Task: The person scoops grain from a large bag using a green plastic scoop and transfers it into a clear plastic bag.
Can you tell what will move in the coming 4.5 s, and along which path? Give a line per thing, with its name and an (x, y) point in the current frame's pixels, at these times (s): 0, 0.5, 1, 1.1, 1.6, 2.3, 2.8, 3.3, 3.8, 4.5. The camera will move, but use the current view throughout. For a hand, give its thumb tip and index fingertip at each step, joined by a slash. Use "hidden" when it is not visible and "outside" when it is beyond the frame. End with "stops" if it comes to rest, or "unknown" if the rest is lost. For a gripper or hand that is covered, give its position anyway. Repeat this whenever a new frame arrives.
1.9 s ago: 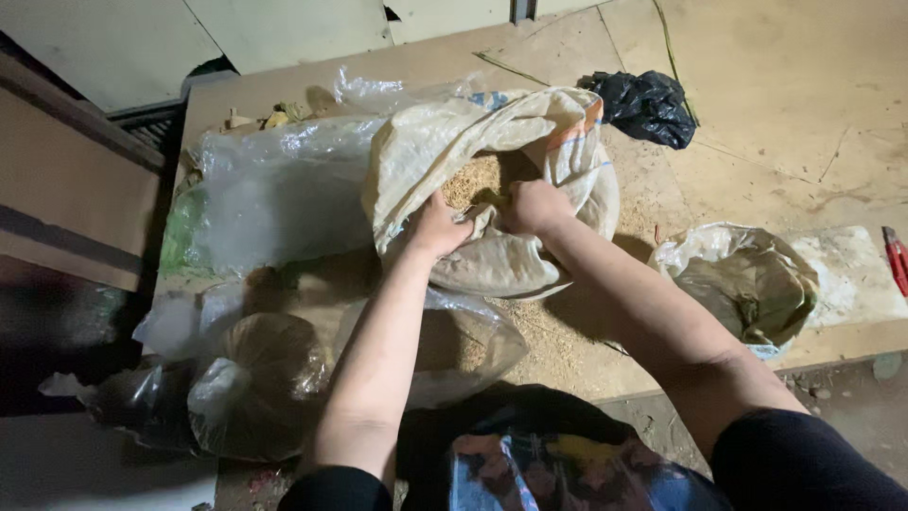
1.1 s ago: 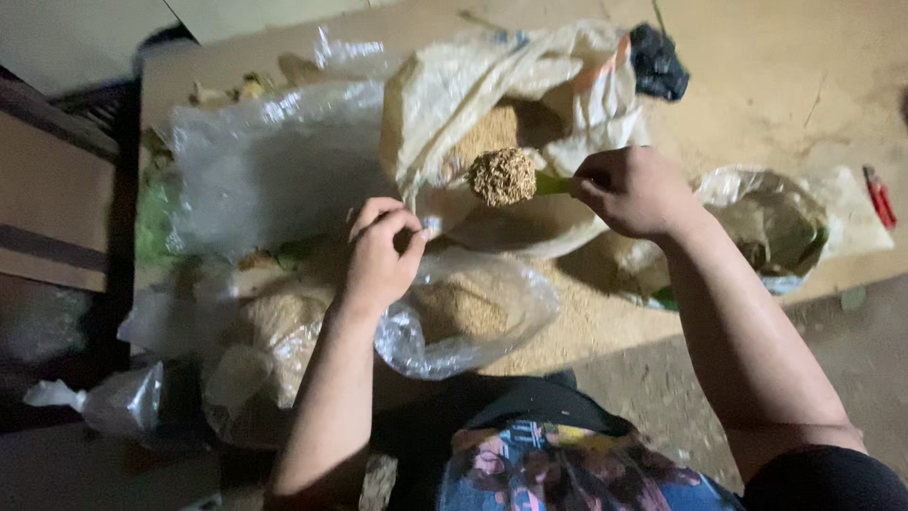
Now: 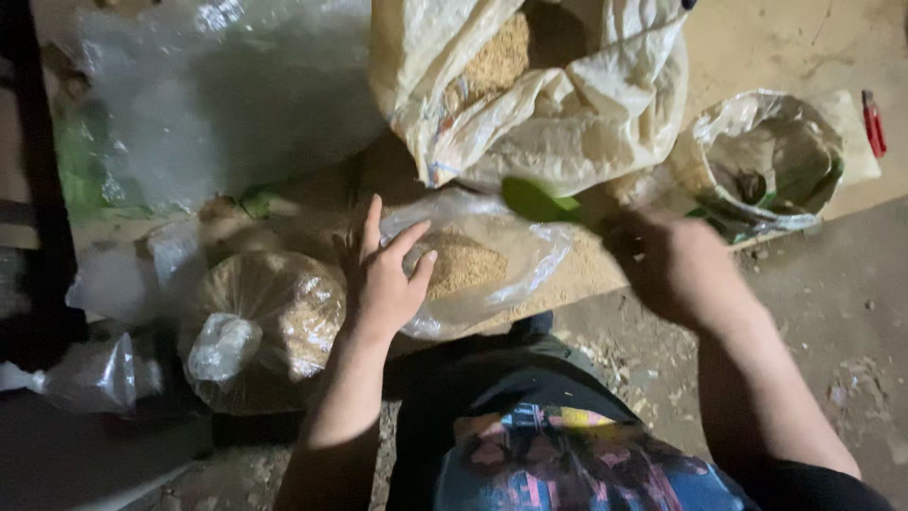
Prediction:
green plastic scoop: (553, 206) (496, 49) (556, 1) (559, 2) (557, 11) (555, 24) (561, 87) (500, 244) (513, 257) (511, 47)
large white woven grain sack: (528, 78) (528, 78) (544, 53) (540, 50) (523, 65) (549, 43) (536, 68) stops
left hand: (433, 257)/(428, 227) (495, 166)/(491, 130) (503, 105)/(497, 72) (500, 77)/(493, 54) (499, 97)/(459, 24) (526, 47)/(490, 9) (440, 194)/(434, 180) (432, 267)/(431, 261) (433, 265)/(435, 255) (467, 243)/(462, 205)
right hand: (611, 244)/(606, 224) (553, 78)/(522, 54) (584, 33)/(588, 43) (584, 10)/(589, 30) (532, 79)/(536, 75) (581, 28)/(583, 16) (621, 77)/(608, 73) (533, 239)/(535, 234) (557, 270)/(552, 258) (559, 61)/(566, 71)

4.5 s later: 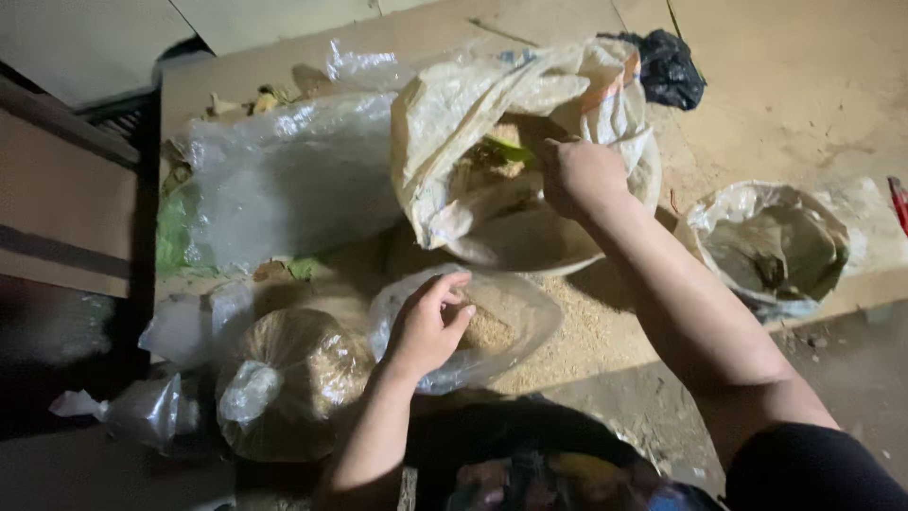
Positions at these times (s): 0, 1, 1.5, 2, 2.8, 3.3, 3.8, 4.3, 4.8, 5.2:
green plastic scoop: (511, 150) (530, 122) (546, 122) (537, 155) (558, 125) (532, 203) (495, 299) (499, 308) (555, 205) (508, 182)
open clear plastic bag: (471, 326) (471, 326) (471, 326) (471, 326) (471, 326) (471, 326) (459, 310) (480, 297) (488, 319) (488, 319)
left hand: (469, 312)/(466, 278) (515, 182)/(466, 128) (520, 183)/(465, 133) (521, 188)/(472, 128) (525, 149)/(479, 114) (439, 272)/(415, 247) (414, 337)/(361, 305) (402, 340)/(379, 302) (452, 344)/(454, 286) (468, 305)/(447, 248)
right hand: (550, 162)/(559, 168) (549, 136)/(553, 141) (567, 139)/(569, 147) (558, 164)/(565, 163) (593, 127)/(591, 113) (581, 193)/(576, 183) (521, 298)/(535, 295) (532, 325)/(538, 323) (599, 250)/(600, 237) (570, 197)/(579, 185)

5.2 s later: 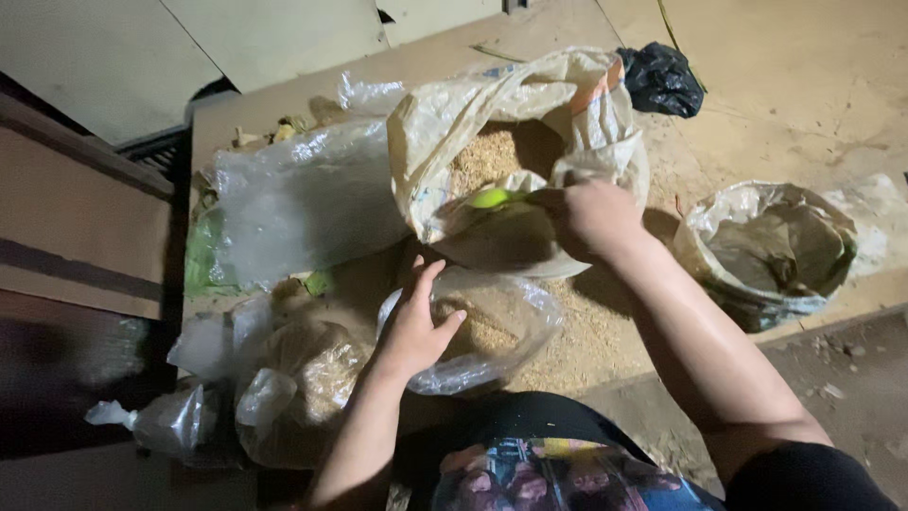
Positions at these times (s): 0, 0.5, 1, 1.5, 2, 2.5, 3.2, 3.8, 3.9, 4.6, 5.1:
green plastic scoop: (498, 197) (510, 144) (519, 149) (528, 154) (537, 158) (528, 160) (530, 160) (537, 160) (529, 157) (526, 165) (483, 270)
large white woven grain sack: (518, 160) (518, 160) (525, 166) (521, 168) (519, 166) (512, 169) (515, 169) (524, 165) (523, 168) (520, 187) (460, 260)
left hand: (460, 315)/(438, 260) (465, 280)/(438, 235) (479, 177)/(472, 149) (495, 194)/(503, 142) (517, 179)/(494, 135) (509, 180)/(487, 136) (501, 163)/(476, 140) (521, 174)/(483, 128) (512, 181)/(477, 130) (452, 183)/(447, 161) (409, 311)/(405, 293)
right hand: (558, 208)/(567, 197) (565, 155)/(569, 160) (553, 169)/(556, 175) (558, 169)/(557, 171) (551, 171)/(570, 161) (544, 173)/(549, 157) (541, 174)/(548, 156) (537, 167)/(548, 152) (537, 167)/(548, 154) (548, 176)/(551, 154) (518, 284)/(521, 265)

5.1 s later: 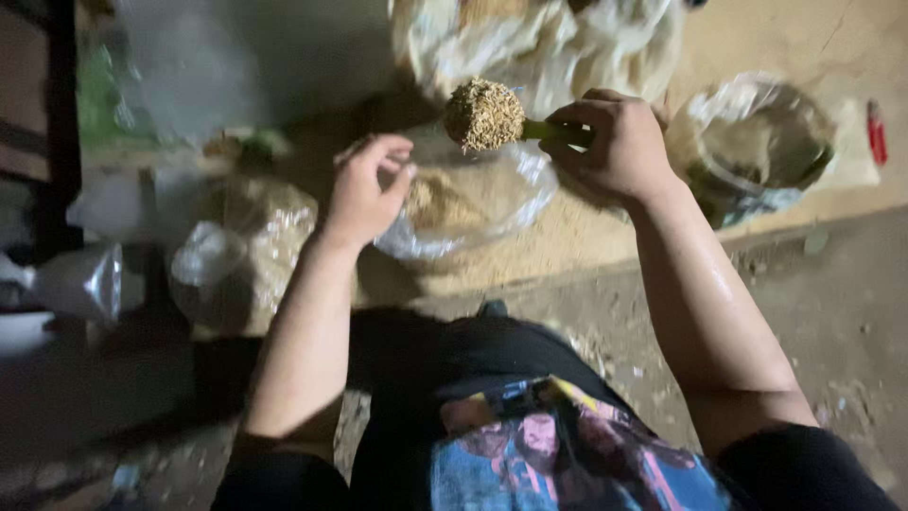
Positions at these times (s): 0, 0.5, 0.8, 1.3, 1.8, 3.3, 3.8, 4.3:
green plastic scoop: (511, 124) (482, 182) (500, 181) (551, 95) outside outside (549, 34) (555, 25)
large white woven grain sack: (536, 50) (536, 50) (536, 50) (536, 50) outside outside stops
open clear plastic bag: (463, 196) (452, 172) (450, 169) (468, 198) stops
left hand: (410, 169)/(407, 145) (401, 226)/(401, 202) (389, 229)/(385, 209) (403, 186)/(427, 149) (493, 68)/(503, 36) (516, 53)/outside (516, 57)/outside (539, 46)/outside
right hand: (552, 144)/(557, 122) (517, 212)/(510, 190) (539, 218)/(531, 201) (597, 160)/(596, 130) (661, 19)/(657, 8) (576, 10)/(590, 27) (562, 38)/(582, 47) (571, 36)/(595, 34)

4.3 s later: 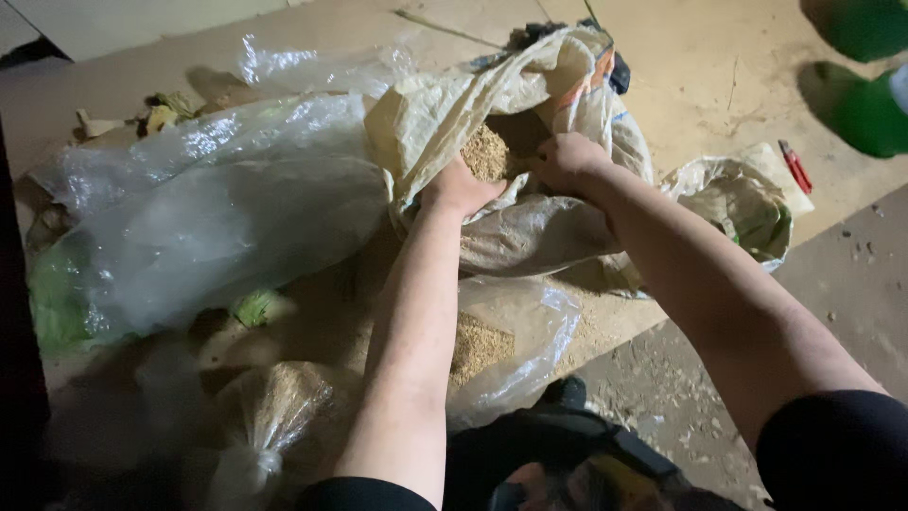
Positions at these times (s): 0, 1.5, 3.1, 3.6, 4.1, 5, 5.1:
green plastic scoop: (508, 159) (509, 318) (555, 306) (527, 307) (499, 313) (495, 299) (494, 297)
large white woven grain sack: (506, 156) (526, 221) (517, 166) (507, 177) (497, 188) stops
open clear plastic bag: (490, 348) (459, 334) (478, 319) (478, 319) (478, 319) (447, 339) (448, 337)
left hand: (505, 184)/(454, 124) (447, 354)/(443, 356) (427, 194)/(421, 190) unknown
right hand: (526, 168)/(542, 159) (545, 314)/(543, 311) (593, 294)/(572, 282) (557, 301)/(543, 291) (536, 306)/(528, 298) (545, 311)/(541, 293) (543, 310)/(542, 291)

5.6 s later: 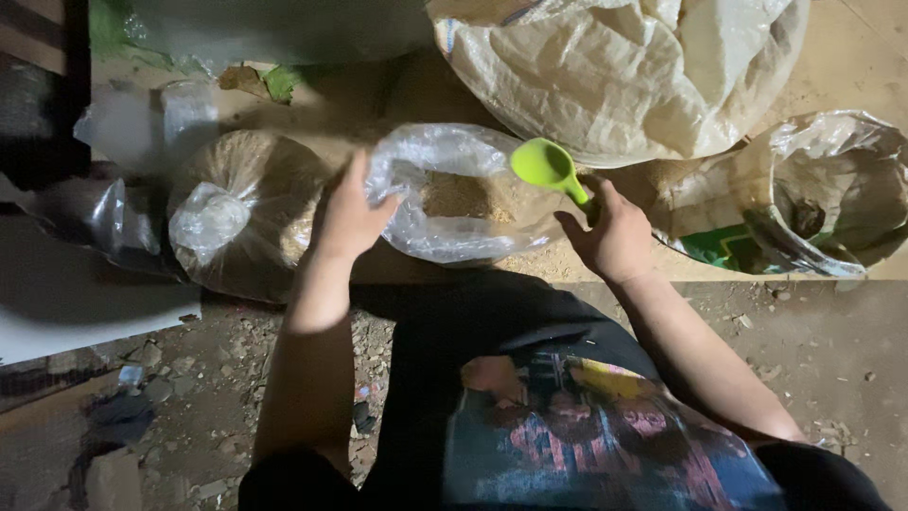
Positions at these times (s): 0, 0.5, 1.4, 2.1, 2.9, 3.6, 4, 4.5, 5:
green plastic scoop: (552, 170) (575, 212) (649, 207) (844, 97) outside outside (678, 30) outside (620, 22)
large white woven grain sack: (617, 74) (617, 74) (617, 74) (617, 74) outside (638, 2) outside (605, 34) (598, 49)
open clear plastic bag: (461, 193) (481, 245) (482, 222) (519, 224) (500, 220) stops
left hand: (402, 196)/(371, 146) (434, 273)/(432, 261) (428, 207)/(393, 150) (503, 194)/(492, 161) (572, 8)/outside (602, 13)/outside (580, 74)/outside (540, 19)/outside (538, 8)/outside
right hand: (559, 217)/(583, 188) (571, 248)/(596, 232) (614, 251)/(629, 246) (793, 163)/(802, 159) (712, 34)/(721, 23) (760, 40)/(752, 42) (726, 59)/(717, 71) outside (657, 85)/(663, 80)

